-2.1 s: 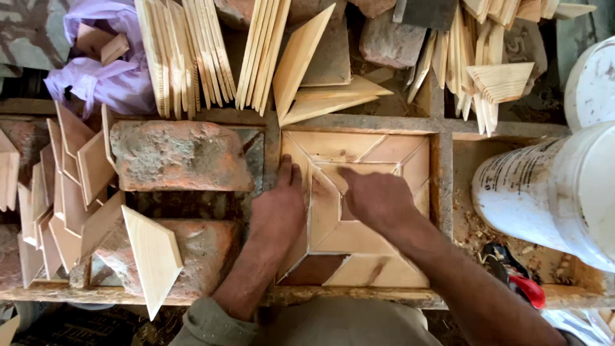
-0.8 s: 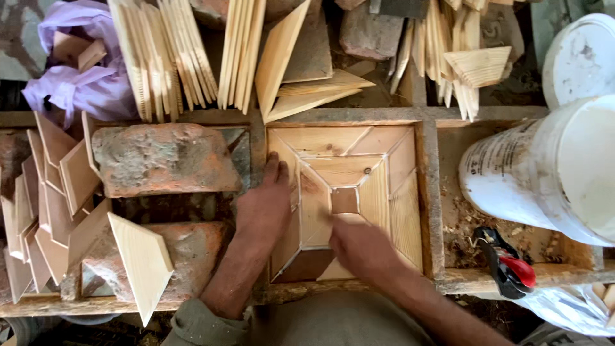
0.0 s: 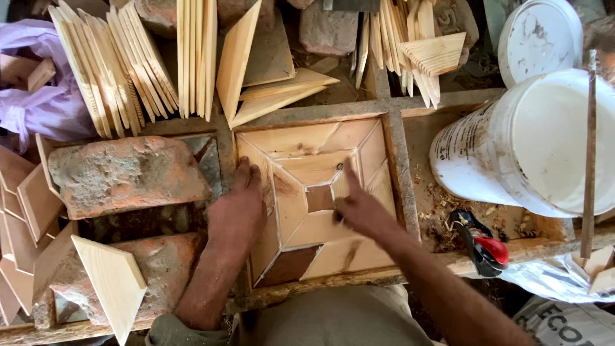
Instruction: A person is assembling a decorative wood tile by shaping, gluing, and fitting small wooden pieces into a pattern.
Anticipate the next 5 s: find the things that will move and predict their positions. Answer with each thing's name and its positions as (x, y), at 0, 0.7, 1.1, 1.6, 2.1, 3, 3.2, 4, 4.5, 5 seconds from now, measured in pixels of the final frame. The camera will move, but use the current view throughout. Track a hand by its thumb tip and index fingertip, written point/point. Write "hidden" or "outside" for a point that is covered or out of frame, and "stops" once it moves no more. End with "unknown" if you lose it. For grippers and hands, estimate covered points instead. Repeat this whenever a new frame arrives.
right hand: (334, 206)/(342, 163) (339, 246)/(334, 209) (300, 256)/(309, 213) (319, 242)/(308, 216) (351, 256)/(339, 209) (330, 183)/(346, 152) (316, 189)/(322, 168) (321, 150)/(340, 125) (332, 187)/(321, 157) (371, 196)/(357, 164)

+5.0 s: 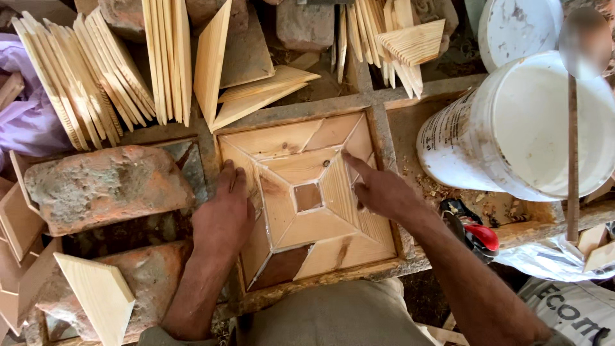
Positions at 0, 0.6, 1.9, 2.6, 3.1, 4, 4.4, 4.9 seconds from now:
left hand: (245, 201)/(238, 172) (268, 250)/(275, 226) (291, 297)/(304, 278) (318, 273)/(330, 262) (319, 272)/(331, 257) (325, 287)/(337, 260) (310, 261)/(315, 260) (300, 173)/(289, 147)
right hand: (357, 190)/(342, 158) (368, 263)/(350, 239) (372, 267)/(355, 234) (353, 265)/(348, 234) (377, 260)/(386, 225) (340, 258)/(357, 184) (342, 271)/(344, 201) (340, 271)/(347, 201)

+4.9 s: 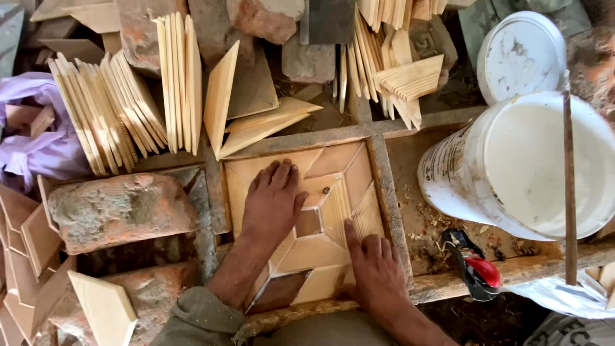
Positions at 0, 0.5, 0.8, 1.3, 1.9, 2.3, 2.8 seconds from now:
left hand: (304, 193)/(294, 168) (306, 199)/(297, 167) (316, 197)/(300, 164) (336, 204)/(317, 159) (333, 208)/(326, 166) (337, 216)/(325, 170) (342, 216)/(324, 169)
right hand: (343, 292)/(350, 222) (343, 288)/(353, 218) (344, 292)/(358, 217) (341, 287)/(356, 207) (342, 287)/(357, 212) (349, 289)/(358, 222) (369, 240)/(351, 224)

